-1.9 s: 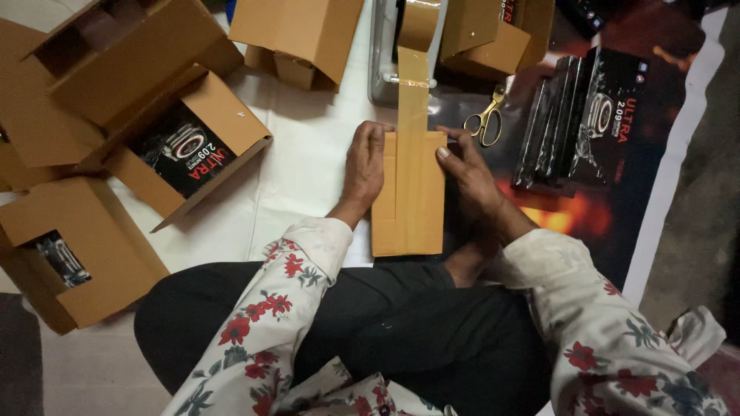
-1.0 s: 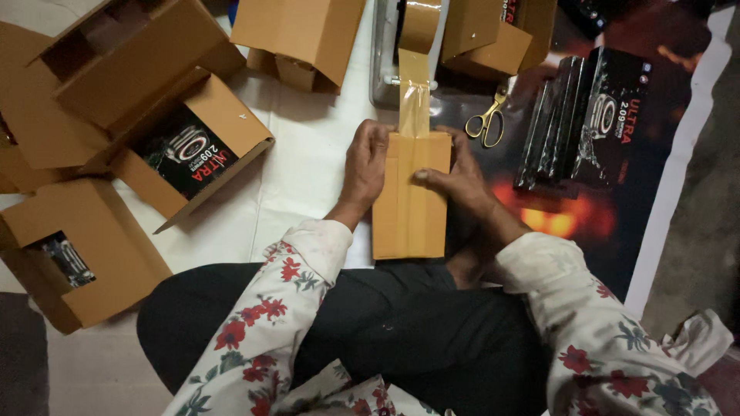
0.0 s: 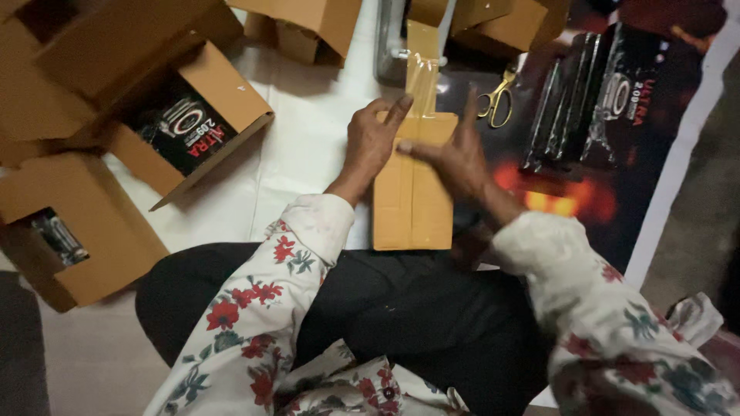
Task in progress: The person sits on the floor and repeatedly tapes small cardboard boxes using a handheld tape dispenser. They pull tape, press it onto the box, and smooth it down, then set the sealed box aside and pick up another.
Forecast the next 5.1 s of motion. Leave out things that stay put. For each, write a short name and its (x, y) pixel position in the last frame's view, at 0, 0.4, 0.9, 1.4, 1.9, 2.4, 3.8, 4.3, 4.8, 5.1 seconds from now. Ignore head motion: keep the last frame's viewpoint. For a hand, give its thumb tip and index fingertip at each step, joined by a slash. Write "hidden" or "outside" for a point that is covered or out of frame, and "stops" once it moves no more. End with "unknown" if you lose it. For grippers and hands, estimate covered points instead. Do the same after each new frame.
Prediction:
small cardboard box: (414, 181) (415, 180) (416, 181) (408, 178) (409, 179) (411, 188) (404, 188) (391, 195) (394, 201) (394, 202)
gold-handled scissors: (501, 92) (501, 92) (501, 92) (501, 92) (501, 92) (501, 92) (501, 92) (488, 128) (504, 141) (511, 140)
brown packing tape: (423, 55) (423, 55) (423, 55) (423, 55) (423, 55) (423, 55) (429, 63) (415, 68) (418, 76) (418, 78)
left hand: (412, 101)/(398, 115) (405, 93)/(389, 112) (400, 94)/(397, 110) (416, 107)/(392, 121) (419, 110)/(396, 119) (404, 95)/(392, 123) (419, 109)/(398, 140) (414, 121)/(405, 137) (412, 128)/(406, 139) (412, 129)/(405, 138)
right hand: (412, 152)/(478, 103) (408, 196)/(473, 127) (399, 149)/(482, 81) (403, 212)/(448, 125) (407, 215)/(443, 141) (411, 138)/(424, 127) (470, 131)/(454, 142) (475, 141)/(484, 143) (510, 166)/(507, 165) (526, 164)/(523, 159)

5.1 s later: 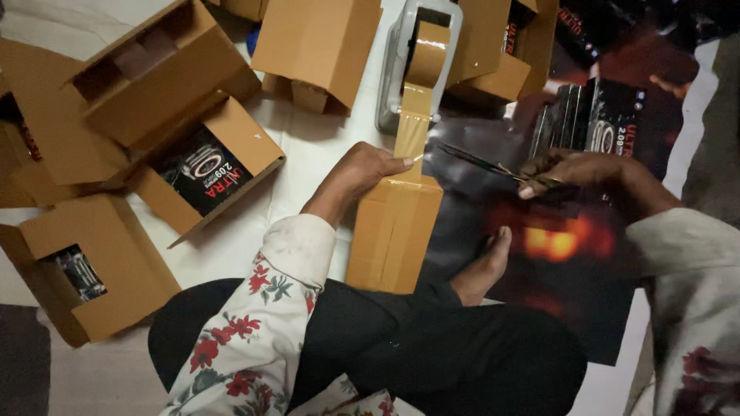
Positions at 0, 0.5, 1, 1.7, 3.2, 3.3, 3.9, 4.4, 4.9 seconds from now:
small cardboard box: (393, 235) (390, 238) (392, 241) (393, 241) (409, 243) (418, 225) (434, 204) (427, 205) (438, 234)
gold-handled scissors: (509, 173) (471, 163) (455, 160) (475, 163) (533, 173) stops
brown packing tape: (414, 116) (414, 116) (417, 117) (433, 87) stops
left hand: (409, 163)/(404, 171) (405, 165)/(402, 169) (408, 169)/(401, 175) (405, 169)/(389, 184) (405, 247)/(360, 220) (426, 261)/(388, 228) (437, 252)/(386, 206) (432, 228)/(389, 228) (395, 249)/(368, 232)
right hand: (526, 194)/(524, 188) (492, 180)/(493, 178) (482, 176)/(482, 177) (486, 186)/(487, 178) (438, 248)/(459, 214) (445, 252)/(470, 210) (449, 238)/(467, 205) (442, 247)/(483, 207) (484, 162)/(479, 171)

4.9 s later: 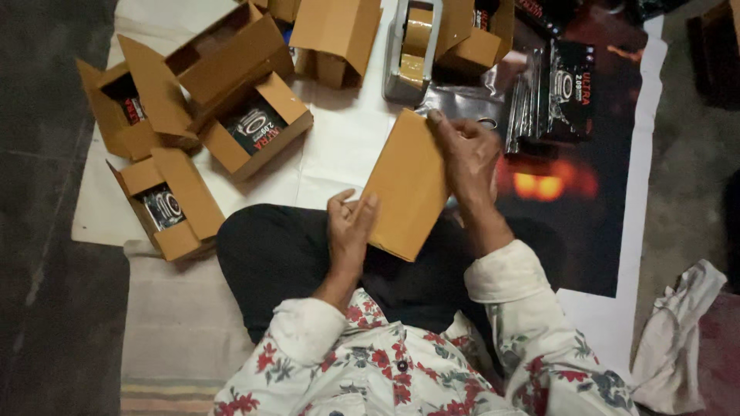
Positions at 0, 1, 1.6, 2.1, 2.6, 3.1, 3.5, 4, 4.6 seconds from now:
small cardboard box: (407, 185) (385, 138) (391, 153) (392, 159) (382, 168) (376, 153) (382, 145) (370, 141) (377, 135)
left hand: (372, 198)/(355, 190) (352, 139)/(350, 140) (366, 153)/(367, 150) (373, 159)/(356, 145) (327, 132)/(337, 160) (312, 118)/(329, 132) (298, 119)/(325, 105) (324, 137)/(341, 143) (302, 119)/(333, 119)
right hand: (436, 119)/(439, 130) (430, 114)/(439, 122) (428, 117)/(461, 106) (454, 119)/(439, 133) (442, 132)/(432, 148) (476, 117)/(418, 120) (448, 119)/(424, 119) (446, 124)/(421, 104) (426, 121)/(426, 133)

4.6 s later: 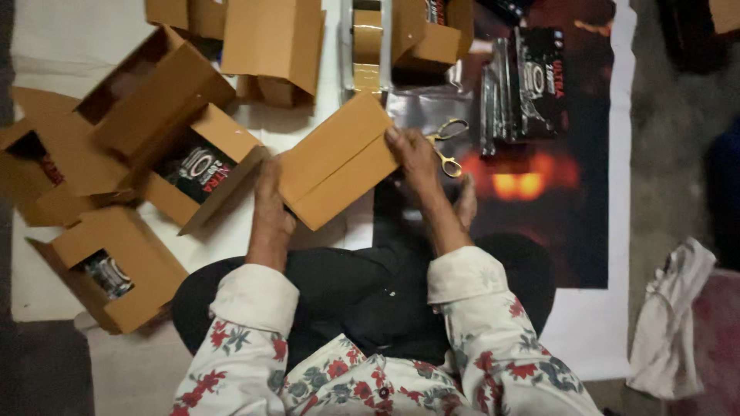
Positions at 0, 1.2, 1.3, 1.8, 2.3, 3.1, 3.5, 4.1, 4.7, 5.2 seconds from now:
small cardboard box: (339, 161) (278, 83) (205, 59) (76, 44) stops
small cardboard box: (201, 170) (201, 170) (201, 170) (201, 170) (201, 170) (217, 162) (350, 174) (341, 174) (318, 180) (320, 178)
left hand: (256, 154)/(292, 146) (264, 150)/(265, 133) (191, 118)/(193, 102) outside/(10, 6) (345, 181)/(352, 194) (239, 174)/(243, 174) (398, 152)/(381, 171) (299, 131)/(302, 131) (316, 157)/(301, 125) (308, 142)/(304, 131)
right hand: (392, 133)/(395, 144) (383, 154)/(371, 147) (371, 165)/(372, 159) (376, 173)/(376, 170) (378, 156)/(375, 153) (393, 154)/(391, 156) (398, 145)/(387, 157) (373, 172)/(378, 164) (352, 145)/(327, 120) (369, 133)/(354, 130)

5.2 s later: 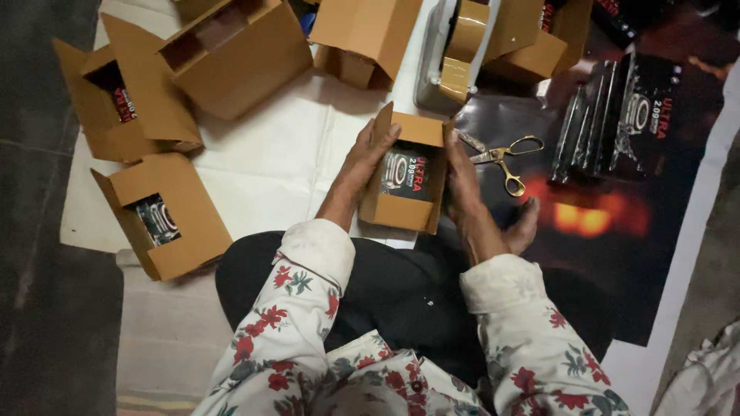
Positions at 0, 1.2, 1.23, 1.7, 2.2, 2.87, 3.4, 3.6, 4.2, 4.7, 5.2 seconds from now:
small cardboard box: (405, 172) (421, 175) (421, 174) (423, 204) (411, 200) (419, 154) (433, 173) (431, 182) (420, 182) (418, 173) (428, 200)
left hand: (394, 132)/(381, 117) (424, 146)/(407, 122) (425, 150)/(411, 124) (427, 172)/(398, 111) (417, 161)/(406, 136) (425, 173)/(399, 130) (430, 169)/(399, 116) (436, 169)/(417, 145) (414, 150)/(395, 133) (413, 132)/(401, 124) (428, 163)/(420, 150)
right hand: (456, 133)/(434, 126) (410, 208)/(432, 177) (411, 208)/(435, 176) (427, 174)/(450, 136) (425, 161)/(441, 143) (405, 181)/(476, 131) (464, 149)/(455, 139) (455, 156)/(448, 141) (428, 173)/(465, 133) (407, 301)/(381, 269) (494, 144)/(519, 117)

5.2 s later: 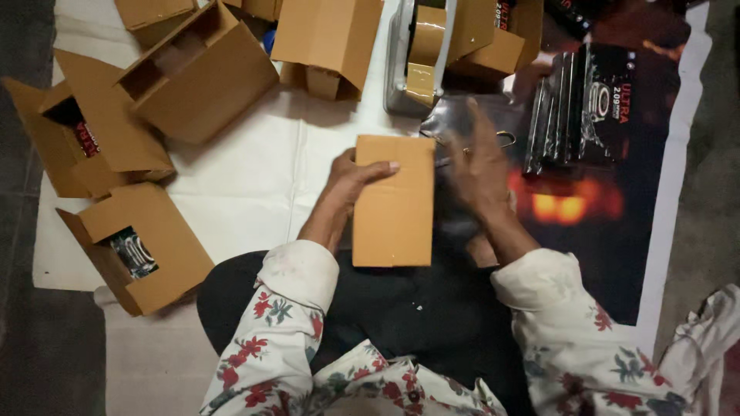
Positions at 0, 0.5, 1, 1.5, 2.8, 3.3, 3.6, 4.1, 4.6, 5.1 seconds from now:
small cardboard box: (393, 200) (361, 180) (386, 187) (379, 194) (393, 173) (394, 199) (396, 202) stops
gold-handled scissors: (483, 147) (464, 150) (470, 162) (474, 145) stops
brown packing tape: (421, 79) (421, 79) (421, 79) (393, 67) (330, 100) (359, 106) (352, 114) (353, 116) stops
left hand: (391, 163)/(383, 151) (361, 142)/(343, 130) (383, 151)/(373, 141) (390, 166)/(383, 148) (397, 139)/(376, 130) (400, 168)/(392, 154) (399, 172)/(392, 160) (399, 176)/(393, 163) (401, 174)/(387, 164) (402, 174)/(395, 164)
right hand: (453, 138)/(474, 110) (471, 155)/(471, 143) (465, 152)/(485, 156) (410, 105)/(416, 103) (409, 153)/(415, 169) (421, 151)/(426, 162) (415, 152)/(426, 168) stops

